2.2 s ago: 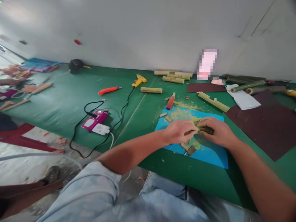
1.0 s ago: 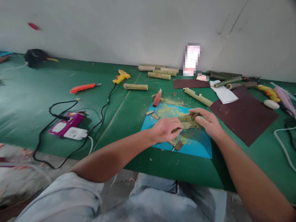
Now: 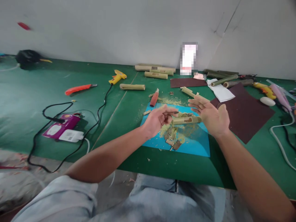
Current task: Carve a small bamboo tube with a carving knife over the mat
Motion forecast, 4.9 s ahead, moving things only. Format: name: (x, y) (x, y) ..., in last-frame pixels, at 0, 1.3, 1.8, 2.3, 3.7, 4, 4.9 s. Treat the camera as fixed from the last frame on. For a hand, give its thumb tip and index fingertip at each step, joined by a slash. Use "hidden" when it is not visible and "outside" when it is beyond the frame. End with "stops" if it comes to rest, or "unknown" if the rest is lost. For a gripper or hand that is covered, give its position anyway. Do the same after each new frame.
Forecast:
small dark sandpaper piece: (167, 115) (165, 115) (167, 118) (168, 122) hidden hidden hidden
left hand: (168, 104)/(177, 112) (175, 113)/(176, 116) (174, 120)/(175, 120) (176, 122)/(175, 125) (180, 123)/(176, 127) stops
right hand: (222, 105)/(192, 96) (183, 124)/(182, 115) (181, 124)/(182, 120) (182, 126)/(186, 123) (181, 124)/(184, 122) stops

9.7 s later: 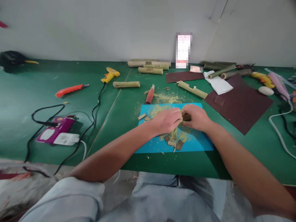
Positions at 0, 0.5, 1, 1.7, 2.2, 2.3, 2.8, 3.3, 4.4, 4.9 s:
left hand: (180, 118)/(177, 122) (181, 118)/(178, 121) (181, 118)/(178, 122) (180, 117)/(177, 121) (179, 118)/(176, 121) (180, 119)/(176, 122) (178, 119)/(175, 123) (178, 120)/(174, 124) (174, 119)/(172, 122) (172, 118)/(171, 121)

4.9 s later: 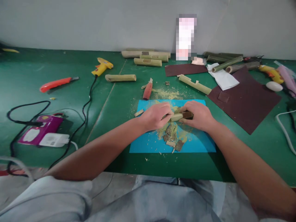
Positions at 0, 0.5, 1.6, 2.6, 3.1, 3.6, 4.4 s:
small dark sandpaper piece: (165, 117) (165, 118) (166, 120) (164, 118) (165, 122) (164, 125) (163, 121)

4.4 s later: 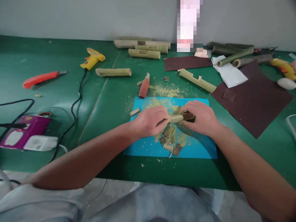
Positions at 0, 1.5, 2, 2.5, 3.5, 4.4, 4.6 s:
small dark sandpaper piece: (161, 123) hidden hidden hidden (164, 117) (163, 121) (161, 118)

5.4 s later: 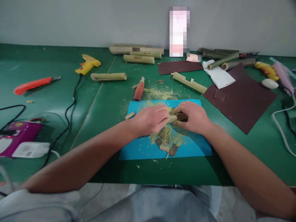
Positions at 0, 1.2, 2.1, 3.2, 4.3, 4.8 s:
small notched bamboo tube: (177, 117) (176, 117) (175, 118) (179, 114) (180, 111) (180, 112)
small dark sandpaper piece: (162, 121) hidden (166, 109) (157, 110) (157, 107) (158, 109)
right hand: (175, 121)/(175, 116) (175, 121)/(175, 116) (175, 122)/(177, 116) (181, 115)/(180, 110) (182, 116)/(179, 109) (182, 117)/(177, 109)

